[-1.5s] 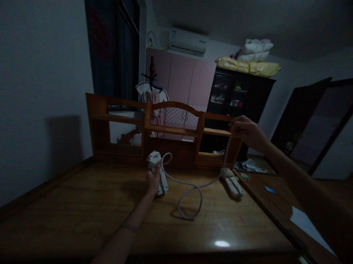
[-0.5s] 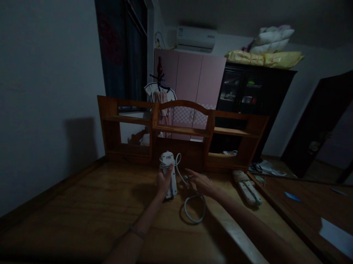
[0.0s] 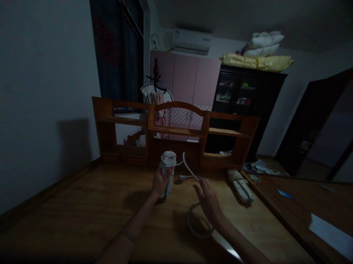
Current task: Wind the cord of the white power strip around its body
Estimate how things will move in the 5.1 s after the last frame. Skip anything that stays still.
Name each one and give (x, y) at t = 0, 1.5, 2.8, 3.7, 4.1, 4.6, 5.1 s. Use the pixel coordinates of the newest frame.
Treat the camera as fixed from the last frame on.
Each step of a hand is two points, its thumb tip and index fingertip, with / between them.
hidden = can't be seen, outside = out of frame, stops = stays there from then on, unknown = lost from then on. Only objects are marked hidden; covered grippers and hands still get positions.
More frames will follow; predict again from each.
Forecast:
white power strip with cord: (168, 173) (172, 174) (172, 170) (180, 187) (184, 190) (189, 194) (189, 194)
left hand: (173, 167)/(170, 164) (176, 168)/(173, 165) (176, 175)/(169, 164) (185, 192)/(187, 176) (184, 189)/(187, 188) (189, 195)/(194, 188) (187, 192)/(192, 186)
right hand: (198, 188)/(196, 180) (189, 176)/(186, 177) (190, 184)/(185, 178) (192, 183)/(187, 178) (194, 183)/(192, 181) (196, 189)/(194, 184) (195, 187)/(195, 185)

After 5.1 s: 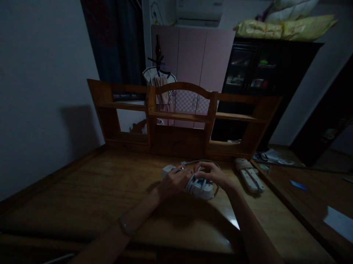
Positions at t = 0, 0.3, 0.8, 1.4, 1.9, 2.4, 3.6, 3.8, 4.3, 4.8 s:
white power strip with cord: (190, 183) (191, 185) (192, 186) (190, 181) (164, 159) (166, 163) (185, 162) (186, 163) (189, 170) (182, 174)
left hand: (188, 180)/(194, 174) (188, 181)/(194, 175) (191, 185)/(195, 176) (191, 192)/(192, 170) (172, 157)/(170, 156) unknown
right hand: (196, 176)/(196, 174) (195, 176)/(199, 177) (196, 173)/(198, 176) (196, 170)/(196, 174) (193, 168)/(192, 165) (190, 174)/(185, 166) (187, 180)/(186, 179) (188, 179)/(187, 179) (187, 181)/(188, 182) (189, 175)/(192, 174)

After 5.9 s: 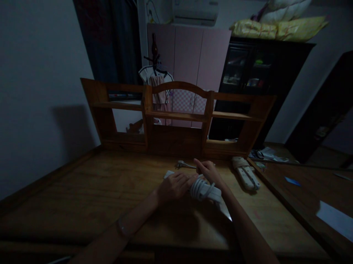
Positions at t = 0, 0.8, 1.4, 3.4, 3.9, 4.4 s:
white power strip with cord: (195, 187) (160, 157) (149, 154) (161, 154) (155, 142) (106, 85)
left hand: (190, 190)/(198, 177) (166, 156)/(160, 150) (156, 153)/(150, 153) (169, 160)/(158, 149) (165, 150)/(149, 137) (106, 105)/(111, 102)
right hand: (197, 161)/(199, 174) (195, 164)/(196, 157) (213, 150)/(214, 153) (234, 167)/(219, 161) (229, 191)/(231, 197) (220, 220)/(227, 229)

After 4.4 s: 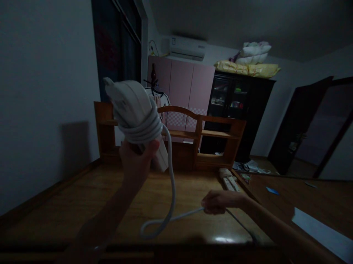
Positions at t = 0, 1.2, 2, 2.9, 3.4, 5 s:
white power strip with cord: (142, 125) (168, 173) (171, 173) (159, 167) (163, 172) (177, 177)
left hand: (153, 140)/(149, 136) (168, 179)/(169, 167) (174, 179)/(168, 164) (161, 172)/(155, 163) (165, 178)/(162, 166) (176, 185)/(174, 169)
right hand: (205, 208)/(210, 214) (203, 150)/(201, 152) (174, 180)/(173, 173) (173, 182)/(172, 182) (175, 182)/(172, 181) unknown

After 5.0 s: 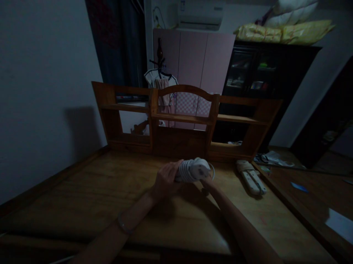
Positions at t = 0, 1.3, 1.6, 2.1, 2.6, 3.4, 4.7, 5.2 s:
white power strip with cord: (186, 172) (165, 157) (167, 159) (164, 159) (168, 160) (189, 187) (199, 198) (196, 192)
left hand: (186, 181)/(182, 162) (171, 164)/(161, 157) (171, 164)/(160, 152) (173, 164)/(162, 161) (172, 168)/(164, 158) (189, 193)/(190, 178) (194, 193)/(205, 187) (191, 190)/(200, 183)

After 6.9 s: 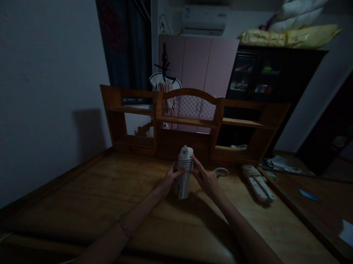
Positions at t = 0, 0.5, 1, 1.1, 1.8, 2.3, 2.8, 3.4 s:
white power strip with cord: (184, 172) (179, 170) (170, 162) (167, 161) (178, 160) (190, 180) (191, 182) (199, 189)
left hand: (184, 168)/(184, 163) (176, 162)/(184, 167) (168, 157)/(170, 157) (167, 157)/(166, 157) (182, 167)/(171, 152) (193, 191)/(194, 165) (189, 191)/(192, 167) (192, 187)/(197, 181)
right hand: (193, 172)/(194, 158) (198, 171)/(196, 164) (210, 165)/(207, 162) (205, 170)/(201, 168) (192, 177)/(190, 186) (196, 182)/(197, 194) (199, 176)/(198, 182) (201, 175)/(202, 174)

